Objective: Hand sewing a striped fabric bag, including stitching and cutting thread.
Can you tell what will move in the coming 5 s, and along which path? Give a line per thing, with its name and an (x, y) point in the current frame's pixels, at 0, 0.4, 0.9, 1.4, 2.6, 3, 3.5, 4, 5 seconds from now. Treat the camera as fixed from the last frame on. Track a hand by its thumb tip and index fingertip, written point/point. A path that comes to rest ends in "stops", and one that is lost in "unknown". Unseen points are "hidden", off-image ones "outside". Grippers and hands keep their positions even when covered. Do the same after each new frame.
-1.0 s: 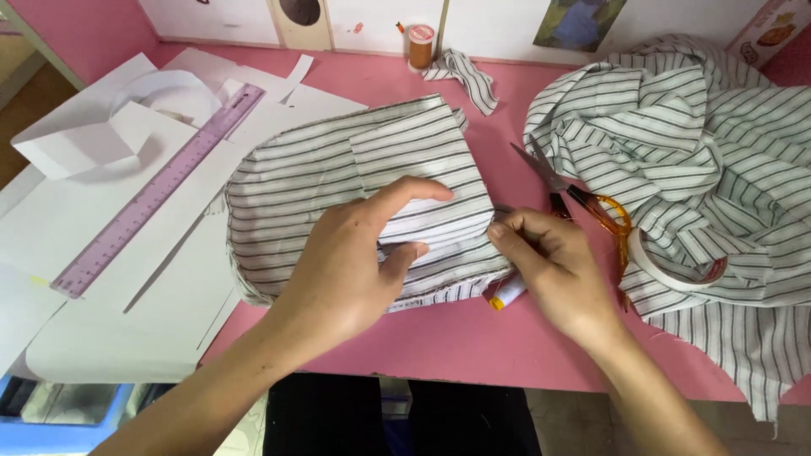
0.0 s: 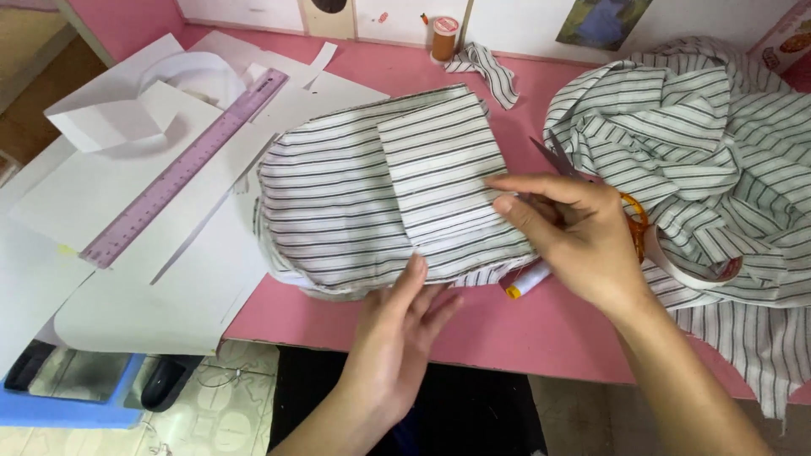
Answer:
striped fabric bag with pocket: (387, 193) (377, 191) (361, 190) (360, 191) (365, 197) (365, 199) (362, 199) (364, 202) (351, 203)
left hand: (421, 270)/(419, 270) (426, 269)/(440, 270) (430, 223)/(437, 231) (432, 219)/(440, 235) (452, 237)/(456, 255) (451, 239)/(449, 246) (447, 242)/(450, 248) (448, 243)/(444, 244) (443, 244)/(454, 252)
right hand: (498, 207)/(489, 186) (503, 195)/(494, 176) (462, 186)/(454, 168) (551, 191)/(536, 188) (498, 211)/(508, 220) (501, 206)/(502, 217) (509, 209)/(504, 220) (517, 202)/(519, 236) (532, 226)/(515, 239)

